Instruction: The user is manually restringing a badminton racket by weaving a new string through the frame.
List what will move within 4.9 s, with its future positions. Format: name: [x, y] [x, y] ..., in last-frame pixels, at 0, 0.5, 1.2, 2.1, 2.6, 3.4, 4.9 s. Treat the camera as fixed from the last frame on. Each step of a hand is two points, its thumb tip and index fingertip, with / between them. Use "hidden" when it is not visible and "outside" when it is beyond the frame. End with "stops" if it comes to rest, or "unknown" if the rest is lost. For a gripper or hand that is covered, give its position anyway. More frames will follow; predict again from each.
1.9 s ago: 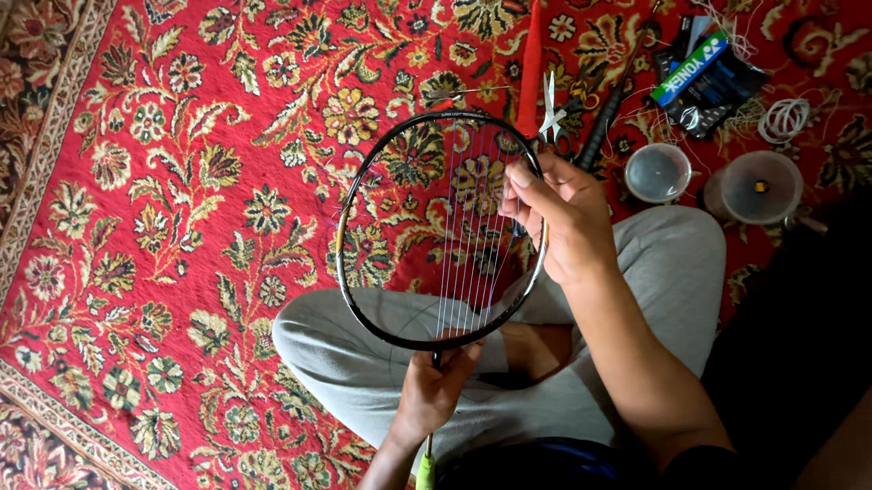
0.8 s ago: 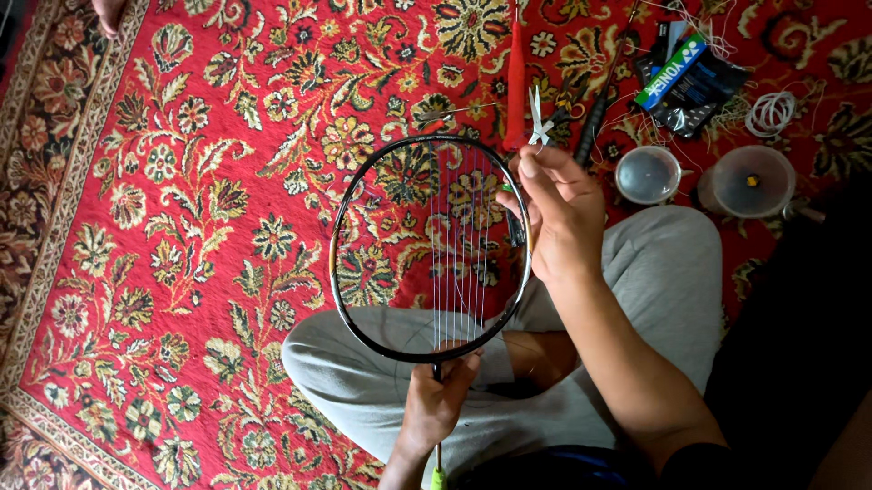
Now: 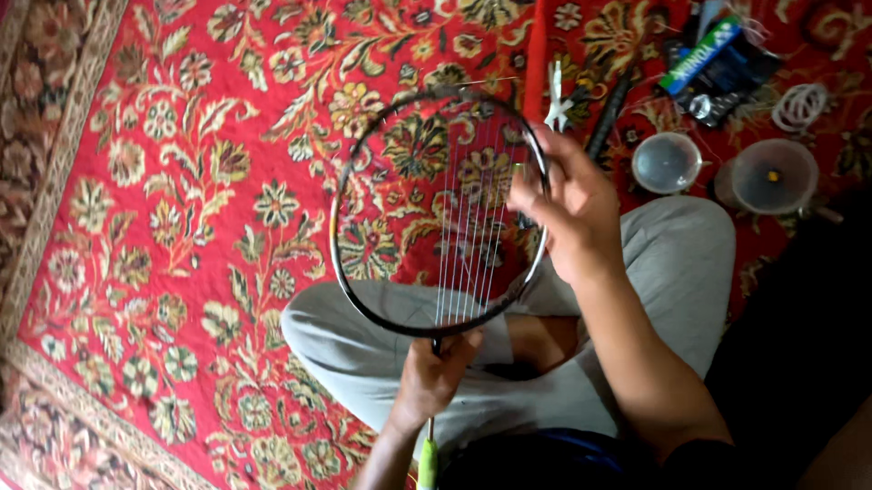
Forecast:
black badminton racket with lime-green grip: [440, 222] [424, 197] [427, 197] [397, 172] [413, 118] [521, 135] [505, 174]
thin purple racket string: [471, 231] [459, 226] [463, 229] [437, 214] [439, 141] hidden [486, 193]
left hand: [477, 337]/[478, 333] [467, 322]/[476, 318] [462, 319]/[470, 326] [435, 262]/[438, 304] [434, 182]/[442, 202] [472, 270]/[480, 280] [456, 188]/[454, 181]
right hand: [519, 189]/[531, 133] [490, 284]/[485, 203] [487, 280]/[478, 224] [510, 224]/[511, 217] [587, 158]/[574, 154] [485, 226]/[470, 234] [486, 269]/[465, 298]

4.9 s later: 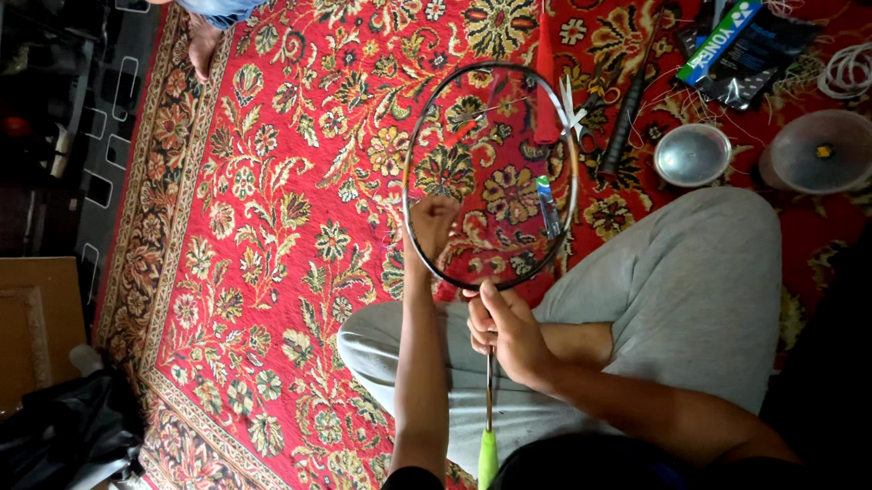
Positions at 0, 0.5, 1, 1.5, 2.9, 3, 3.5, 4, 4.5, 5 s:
black badminton racket with lime-green grip: [490, 193] [476, 216] [463, 233] [469, 230] [485, 205] [477, 216] [463, 241] [469, 235] [466, 231] [460, 245]
thin purple racket string: [490, 211] [481, 226] [483, 237] [484, 240] [495, 229] [493, 237] [482, 242] [487, 243] [489, 238] [484, 255]
left hand: [461, 210]/[460, 204] [403, 154]/[410, 140] [456, 135]/[471, 123] [470, 183]/[476, 185] [454, 247]/[465, 207] [371, 162]/[407, 157] [478, 147]/[483, 130] [493, 194]/[501, 201] [424, 185]/[441, 195] [501, 149]/[507, 145]
right hand: [483, 281]/[466, 308] [475, 312]/[489, 353] [466, 333]/[456, 351] [467, 323]/[482, 364] [479, 314]/[490, 357] [474, 323]/[488, 363] [463, 346]/[474, 378] [465, 344]/[482, 374] [464, 339]/[451, 361] [458, 354]/[452, 365]

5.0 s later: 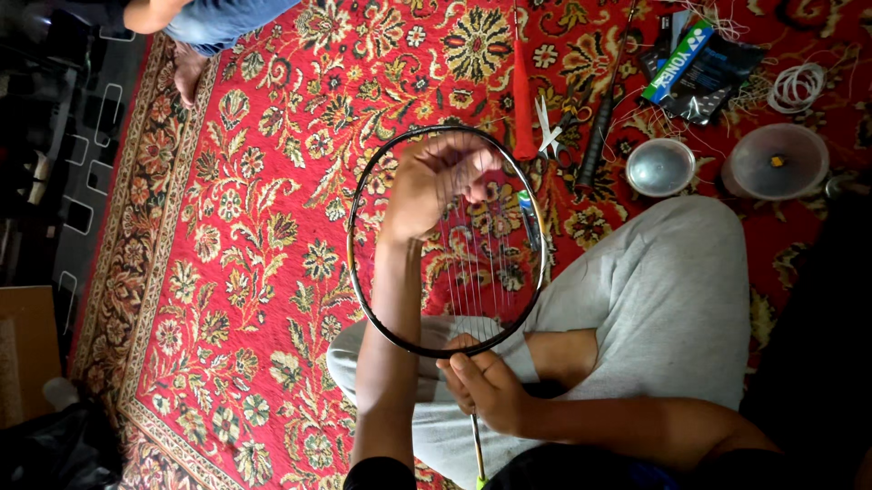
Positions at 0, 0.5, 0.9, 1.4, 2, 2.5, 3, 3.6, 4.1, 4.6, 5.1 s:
black badminton racket with lime-green grip: [450, 253] [469, 219] [441, 199] [322, 227] [396, 203] [392, 208] [377, 218] [339, 227] [372, 216] [420, 210] [417, 213]
thin purple racket string: [474, 259] [495, 240] [466, 220] [442, 219] [419, 218] [426, 228] [409, 235] [394, 239] [403, 235] [440, 233] [443, 234]
left hand: [486, 159]/[491, 155] [495, 276]/[499, 272] [430, 279]/[438, 306] [323, 296]/[360, 291] [423, 273]/[431, 283] [430, 288]/[439, 295] [433, 292]/[439, 285] [402, 299]/[414, 299] [433, 297]/[436, 292] [468, 307]/[474, 300] [467, 310]/[474, 302]
right hand: [452, 359]/[446, 372] [464, 334]/[478, 373] [439, 297]/[453, 343] [566, 208]/[575, 234] [482, 261]/[477, 282] [469, 305]/[504, 324] [499, 286]/[496, 291] [614, 176]/[620, 170] [502, 240]/[510, 229] [494, 266]/[496, 268] [499, 270]/[497, 266]

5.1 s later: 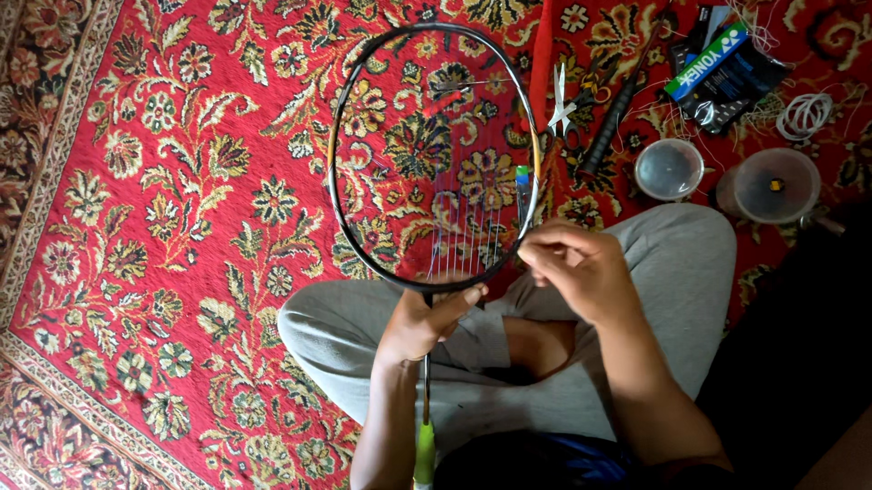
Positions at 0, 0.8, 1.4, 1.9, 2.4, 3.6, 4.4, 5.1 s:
black badminton racket with lime-green grip: [433, 173] [457, 224] [462, 226] [459, 226] [459, 225] [436, 235] [448, 237] [450, 209]
thin purple racket string: [466, 204] [495, 237] [500, 239] [499, 237] [500, 237] [477, 243] [488, 246] [481, 231]
left hand: [474, 294]/[482, 286] [493, 329]/[497, 326] [497, 333]/[500, 329] [497, 334]/[499, 332] [496, 333]/[498, 336] [481, 337]/[487, 339] [490, 341]/[496, 342] [475, 325]/[484, 318]
right hand: [525, 258]/[522, 253] [545, 200]/[545, 205] [555, 198]/[554, 201] [551, 199]/[551, 200] [555, 198]/[553, 202] [555, 174]/[585, 111] [551, 183]/[581, 101] [517, 278]/[519, 168]

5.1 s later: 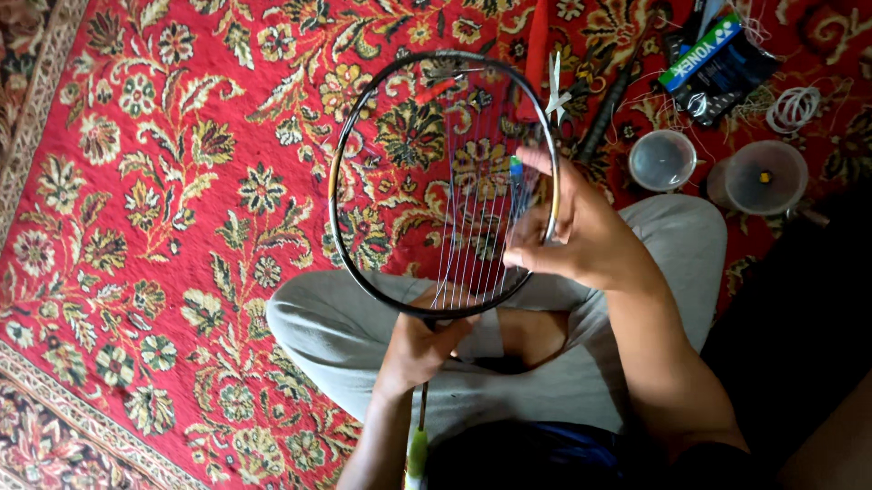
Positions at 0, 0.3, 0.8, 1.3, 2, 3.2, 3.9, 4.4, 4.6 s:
black badminton racket with lime-green grip: [444, 196] [447, 190] [449, 192] [468, 195] [423, 148] [491, 161] [500, 163] [491, 179] [496, 178]
thin purple racket string: [477, 218] [481, 213] [485, 213] [499, 217] [462, 160] [508, 183] [514, 178] [494, 201] [497, 203]
left hand: [469, 314]/[479, 307] [475, 313]/[481, 309] [480, 310]/[483, 311] [481, 311]/[487, 303] [461, 248]/[462, 232] [470, 296]/[465, 320] [459, 313]/[457, 334] [488, 166]/[484, 153] [494, 155]/[499, 146]
right hand: [514, 266]/[516, 154] [514, 275]/[506, 170] [522, 275]/[501, 182] [517, 295]/[514, 287] [513, 216]/[507, 216] [478, 258]/[464, 241] [485, 249]/[480, 275] [469, 272]/[480, 316] [474, 274]/[486, 315]

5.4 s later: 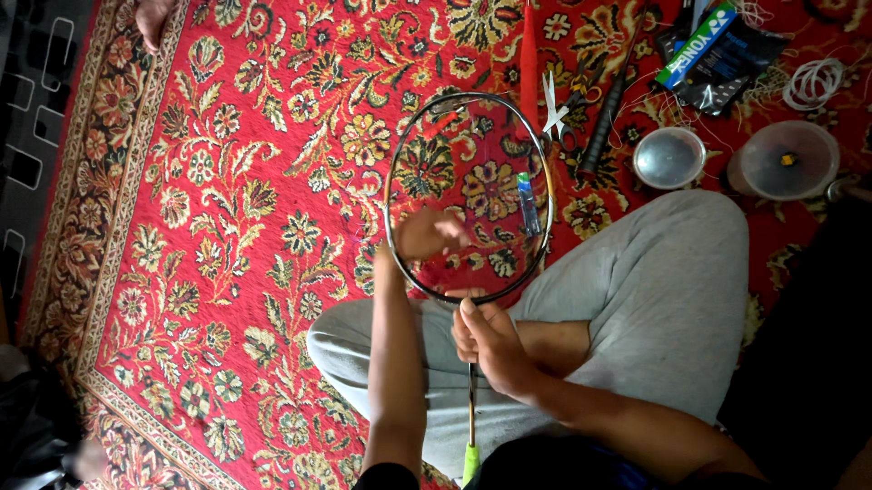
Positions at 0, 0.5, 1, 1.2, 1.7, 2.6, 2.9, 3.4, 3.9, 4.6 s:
black badminton racket with lime-green grip: [469, 211] [459, 227] [463, 224] [472, 213] [452, 232] [459, 224] [447, 239] [448, 239] [463, 184] [417, 167]
thin purple racket string: [484, 229] [477, 232] [480, 228] [486, 228] [480, 237] [477, 248] [471, 250] [475, 249] [484, 213] [435, 191]
left hand: [470, 240]/[471, 239] [467, 134]/[477, 130] [487, 151]/[490, 156] [486, 234]/[488, 238] [474, 140]/[478, 118] [478, 256]/[481, 262] [442, 159]/[464, 154] [494, 178]/[497, 179] [438, 274]/[464, 249] [426, 263]/[442, 274]
right hand: [463, 302]/[471, 336] [454, 324]/[468, 360] [459, 322]/[476, 359] [464, 310]/[479, 350] [452, 335]/[437, 331] [456, 329]/[472, 368] [447, 347]/[428, 340] [447, 346]/[430, 341] [454, 291]/[462, 333] [567, 207]/[529, 186]

